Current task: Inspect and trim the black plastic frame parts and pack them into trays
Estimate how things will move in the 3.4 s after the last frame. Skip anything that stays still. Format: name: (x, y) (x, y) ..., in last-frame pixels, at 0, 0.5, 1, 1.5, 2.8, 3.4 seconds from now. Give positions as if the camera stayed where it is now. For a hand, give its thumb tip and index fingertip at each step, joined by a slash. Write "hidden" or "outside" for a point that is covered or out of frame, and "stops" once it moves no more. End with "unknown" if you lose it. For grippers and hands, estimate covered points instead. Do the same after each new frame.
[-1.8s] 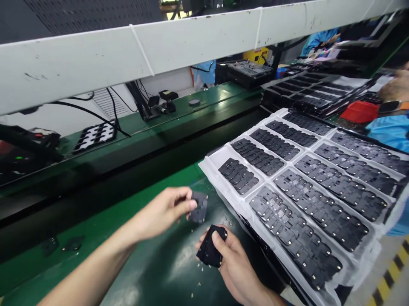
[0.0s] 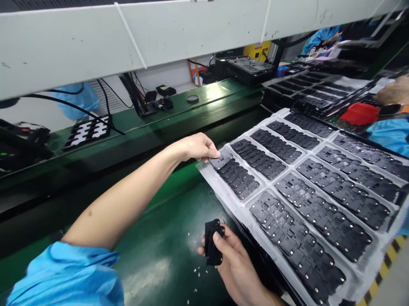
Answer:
stack of black plastic frame parts: (213, 242) (213, 246) (212, 235) (208, 243) (208, 232) (219, 155)
black plastic frame part: hidden hidden (205, 219) (218, 156) (219, 159) hidden
left hand: (223, 160)/(213, 159) (220, 160)/(213, 159) (206, 217)/(194, 222) (219, 156)/(213, 154) (201, 235)/(192, 238) (217, 155)/(211, 155)
right hand: (217, 233)/(213, 231) (217, 236)/(213, 235) (219, 226)/(212, 219) (215, 234)/(208, 231) (216, 231)/(211, 226) (208, 248)/(202, 243)

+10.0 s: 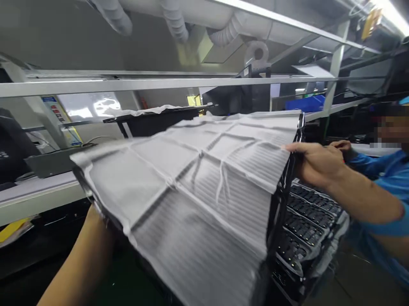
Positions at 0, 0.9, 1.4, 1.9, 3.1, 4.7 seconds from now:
black tray with white foam liner: hidden (306, 192) (286, 206) (286, 209) (279, 205) (179, 210)

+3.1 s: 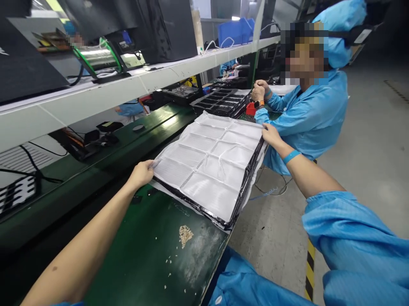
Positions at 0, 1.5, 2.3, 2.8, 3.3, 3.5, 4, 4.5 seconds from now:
black tray with white foam liner: (210, 162) (219, 150) stops
black plastic frame part with metallic side: hidden hidden hidden outside outside outside (114, 269) (134, 278)
black plastic frame part: hidden hidden (148, 187) (142, 208) (131, 247) (154, 267) (137, 272) (166, 257)
left hand: (154, 171)/(158, 165) outside outside outside outside outside (113, 272)/(110, 273) outside

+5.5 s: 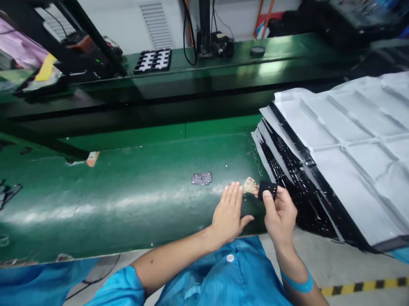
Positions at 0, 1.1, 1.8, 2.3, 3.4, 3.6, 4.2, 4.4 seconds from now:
black plastic frame part: (267, 190) (215, 189) (200, 196) (201, 190) (227, 188) (229, 188) (234, 190) (234, 189)
left hand: (251, 216)/(241, 188) (209, 193)/(209, 206) (199, 200)/(200, 208) (199, 194)/(199, 202) (224, 192)/(223, 200) (226, 192)/(225, 201) (232, 193)/(230, 203) (232, 191)/(230, 201)
right hand: (266, 190)/(264, 189) (213, 198)/(203, 187) (205, 195)/(202, 195) (207, 183)/(200, 187) (234, 183)/(226, 184) (237, 183)/(228, 185) (241, 187)/(233, 188) (245, 189)/(235, 187)

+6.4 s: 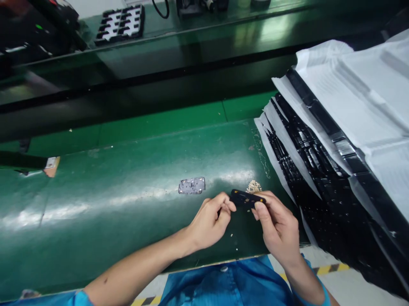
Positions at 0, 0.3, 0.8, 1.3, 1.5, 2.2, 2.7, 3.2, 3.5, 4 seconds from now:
black plastic frame part: (247, 201) (251, 202) (234, 210) (228, 217) (220, 218) (215, 222) (211, 225) (209, 224) (203, 227) (179, 214)
left hand: (228, 206)/(231, 214) (238, 216)/(238, 203) (228, 213)/(225, 234) (221, 219)/(219, 238) (210, 213)/(212, 230) (201, 215)/(210, 226) (200, 214)/(203, 228) (196, 214)/(198, 234) (193, 217)/(197, 234) (166, 214)/(163, 219)
right hand: (256, 204)/(247, 200) (261, 203)/(252, 193) (247, 204)/(238, 205) (239, 206)/(234, 214) (231, 210)/(225, 212) (225, 216)/(219, 215) (221, 229)/(214, 220) (218, 220)/(213, 217) (213, 221)/(208, 222) (197, 214)/(196, 208)

